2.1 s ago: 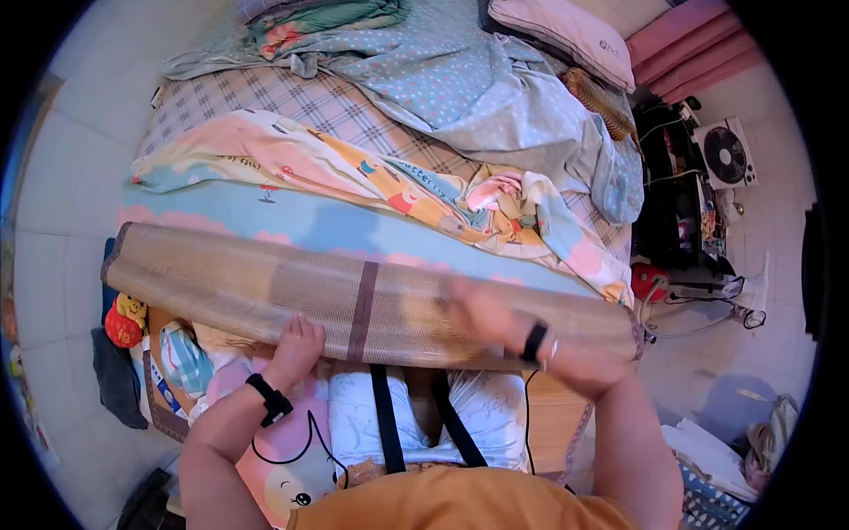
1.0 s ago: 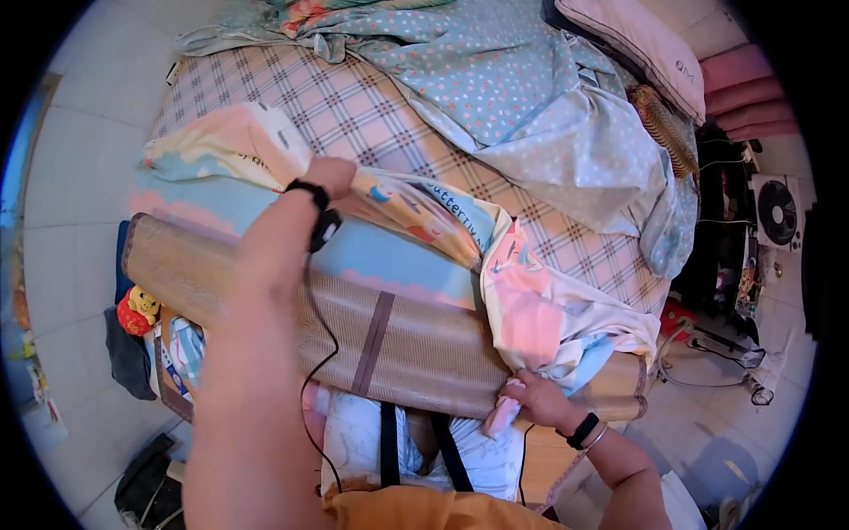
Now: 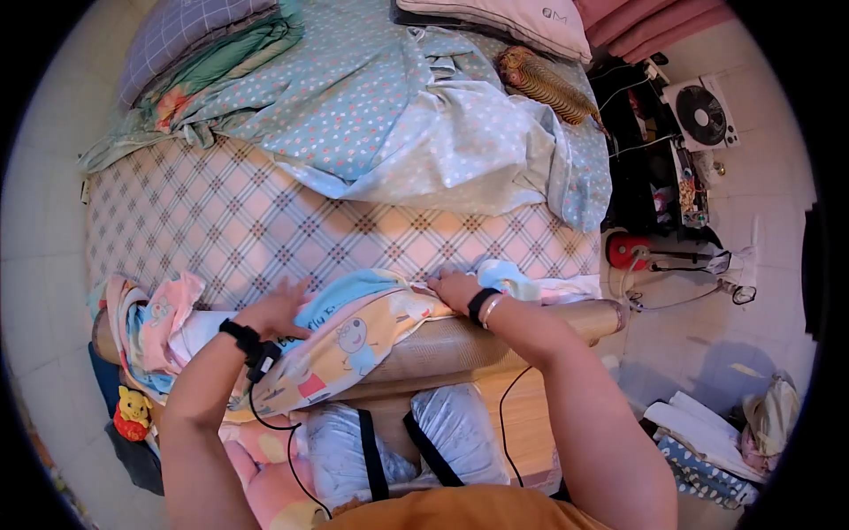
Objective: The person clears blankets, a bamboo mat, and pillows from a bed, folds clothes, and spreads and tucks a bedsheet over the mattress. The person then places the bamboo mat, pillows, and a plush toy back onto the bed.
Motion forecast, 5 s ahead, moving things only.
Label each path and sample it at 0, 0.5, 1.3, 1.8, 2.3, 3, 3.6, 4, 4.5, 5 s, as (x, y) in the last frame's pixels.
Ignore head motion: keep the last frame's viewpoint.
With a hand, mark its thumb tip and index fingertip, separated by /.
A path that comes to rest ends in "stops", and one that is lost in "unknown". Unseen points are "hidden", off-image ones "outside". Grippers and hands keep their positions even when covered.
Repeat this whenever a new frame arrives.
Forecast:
pastel cartoon-print blanket: (352, 329) (347, 368) (350, 364) (308, 373) (319, 376) stops
light blue dotted bedsheet: (385, 113) (385, 113) (345, 110) (305, 174) (315, 183) (247, 210) (177, 272) (244, 223) (131, 345) (265, 264)
left hand: (312, 336)/(307, 284) (321, 423)/(327, 367) (320, 411)/(328, 358) (310, 404)/(317, 355) (272, 246)/(270, 215) (117, 412)/(104, 392) (54, 394)/(47, 387) (121, 340)/(118, 338) (122, 525)/(116, 520) (301, 412)/(266, 355)
right hand: (440, 297)/(440, 289) (483, 349)/(483, 334) (357, 116)/(355, 98) (304, 340)/(305, 338) (352, 317)/(351, 293) (434, 356)/(428, 334) (355, 321)/(359, 316) (361, 361)/(350, 338) (246, 457)/(241, 453) (355, 348)/(347, 326)

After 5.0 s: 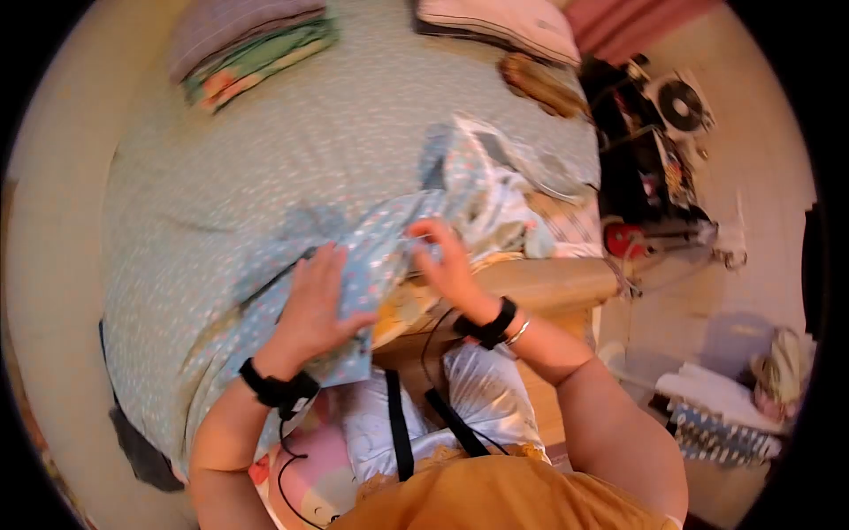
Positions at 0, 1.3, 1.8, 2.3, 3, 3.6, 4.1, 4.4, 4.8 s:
light blue dotted bedsheet: (332, 199) (557, 189) (496, 181) (480, 177) (478, 173) (470, 143) (418, 159) (356, 169) (296, 195)
left hand: (366, 312)/(344, 247) (469, 242)/(475, 239) (444, 222)/(450, 217) (445, 217)/(443, 204) (456, 197)/(433, 157) (457, 203)/(446, 155) (438, 210)/(430, 174) (266, 232)/(265, 206) (236, 245)/(238, 246)
right hand: (418, 253)/(413, 231) (665, 276)/(664, 276) (608, 218)/(603, 203) (574, 211)/(570, 207) (586, 222)/(583, 221) (565, 168)/(567, 149) (469, 209)/(458, 173) (448, 199)/(440, 178) (370, 211)/(369, 203)

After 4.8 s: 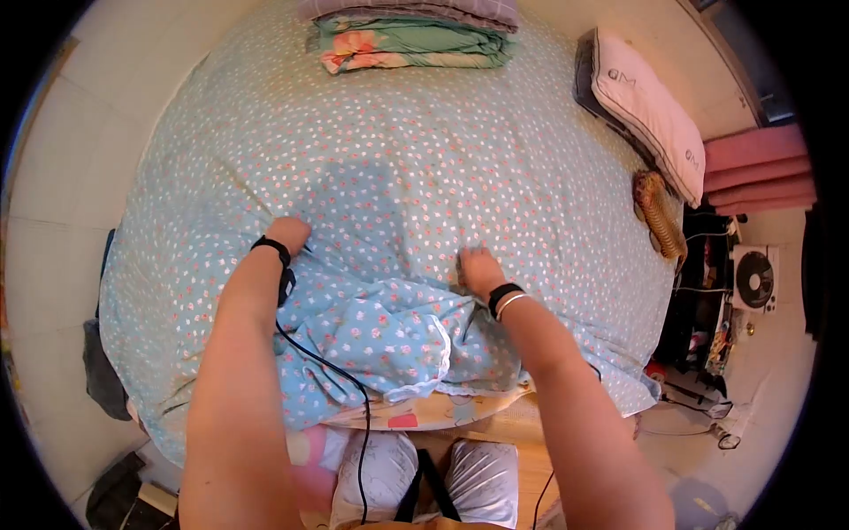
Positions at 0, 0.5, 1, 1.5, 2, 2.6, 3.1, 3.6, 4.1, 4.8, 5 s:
pastel cartoon-print blanket: (411, 415) (411, 415) (411, 415) (411, 415) (411, 415) (423, 391) (406, 369) stops
light blue dotted bedsheet: (391, 219) (384, 220) (403, 215) (416, 213) (457, 229) (534, 325) (538, 327) (488, 304) (139, 370) stops
bamboo mat: (511, 424) (511, 424) (511, 424) (511, 424) (511, 424) (511, 424) (517, 429) (488, 423) (474, 427) (391, 477) (391, 477)
pink rabbit plush toy: (312, 477) (312, 477) (312, 477) (312, 477) (312, 477) (312, 477) (312, 477) (312, 477) (312, 477) (317, 515) outside
left hand: (297, 240)/(299, 240) (286, 239)/(292, 233) (287, 239)/(291, 238) (279, 255)/(281, 254) (304, 269)/(303, 249) (374, 416)/(411, 403) (356, 438)/(342, 412) (363, 400)/(347, 369) (238, 512)/(189, 509) outside outside
right hand: (463, 277)/(464, 266) (450, 294)/(462, 280) (421, 268)/(425, 258) (413, 283)/(413, 281) (501, 288)/(499, 265) (559, 429)/(568, 398) (557, 454)/(572, 438) (545, 437)/(551, 401) (546, 440)/(544, 411) (503, 392)/(485, 371) (419, 484)/(375, 452)

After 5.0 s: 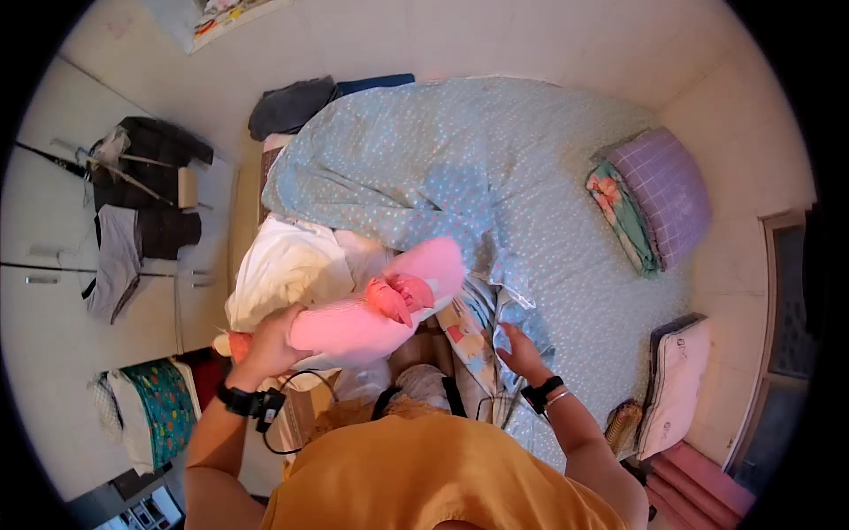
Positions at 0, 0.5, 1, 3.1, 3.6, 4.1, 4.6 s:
pink rabbit plush toy: (358, 325) (441, 276) (537, 286) (115, 422) stops
bundle of white and pale pink clothes: (292, 272) (292, 272) (292, 272) (292, 272) (272, 317) (281, 310) (243, 322)
left hand: (319, 350)/(308, 312) (371, 292)/(379, 246) (287, 272)/(283, 266) (145, 410)/(146, 413) (248, 346)/(224, 332) (284, 350)/(279, 340) (270, 370)/(268, 359)
right hand: (490, 341)/(499, 312) (488, 327)/(485, 295) (603, 355)/(618, 322) (333, 394)/(335, 388) (359, 309)/(378, 290) (329, 265)/(356, 251) (282, 339)/(274, 328)

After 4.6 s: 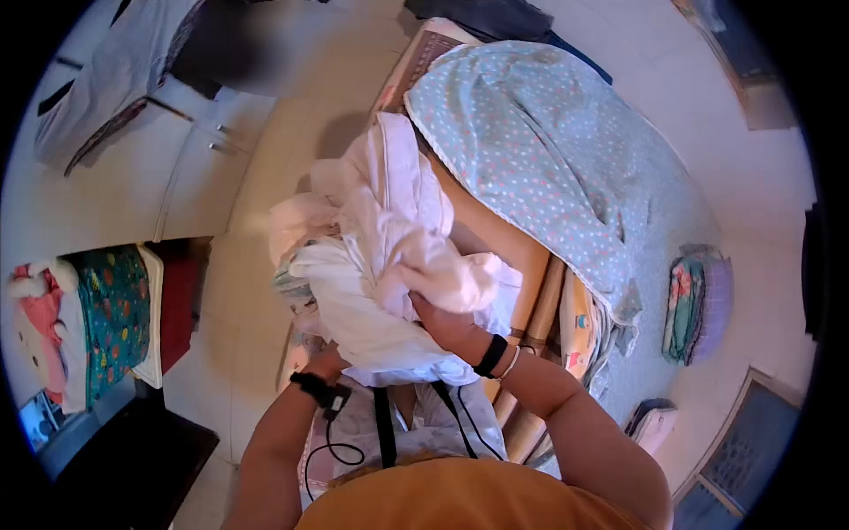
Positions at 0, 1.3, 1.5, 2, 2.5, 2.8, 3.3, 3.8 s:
bundle of white and pale pink clothes: (391, 265) (179, 422) (123, 469) (97, 508) outside (135, 514) hidden (17, 340)
small pink and white garment: hidden (348, 270) (348, 270) (348, 270) (348, 270) (348, 270) (348, 270) (357, 250)
left hand: (355, 333)/(352, 314) (239, 473)/(232, 451) (218, 503)/(196, 485) (145, 522)/(132, 501) (185, 493)/(180, 476) outside/(122, 526) unknown
right hand: (421, 307)/(413, 284) (196, 502)/(174, 490) outside (137, 522)/(133, 525) outside (392, 401)/(355, 383) (505, 378)/(496, 366) (394, 278)/(388, 261)

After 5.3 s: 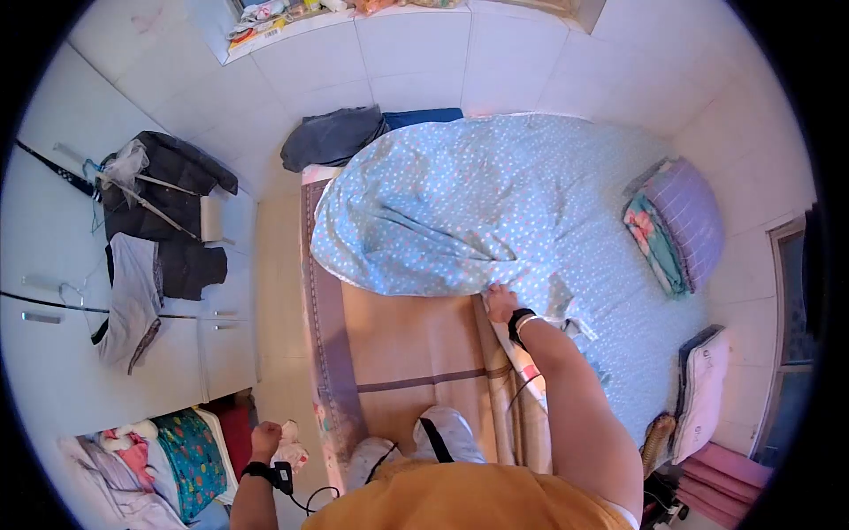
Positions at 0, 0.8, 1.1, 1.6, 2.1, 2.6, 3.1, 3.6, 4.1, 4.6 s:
light blue dotted bedsheet: (511, 219) (536, 218) (525, 210) (549, 206) (571, 256) stops
yellow and red tiger plush toy: hidden hidden hidden (410, 154) (413, 150) (374, 188) (437, 155) (530, 202) (657, 335) (577, 227)
blue striped cloth: hidden (416, 275) (416, 275) (416, 275) (416, 275) (413, 284) (479, 214) (476, 284) (599, 368) (580, 319)
left hand: (276, 430)/(277, 431) (235, 336)/(233, 340) (337, 235)/(338, 236) (373, 219)/(373, 222) (399, 149)/(403, 125) (372, 179)/(371, 181) (419, 136)/(435, 145) (514, 178)/(509, 181) (394, 167)/(393, 171) (408, 164)/(404, 145)
right hand: (491, 310)/(488, 295) (616, 382)/(618, 385) (511, 303)/(519, 285) (590, 191)/(591, 189) (469, 221)/(469, 207) (421, 247)/(422, 242) (483, 163)/(479, 157) (554, 218)/(571, 223) (671, 357)/(665, 357) (572, 228)/(584, 211)

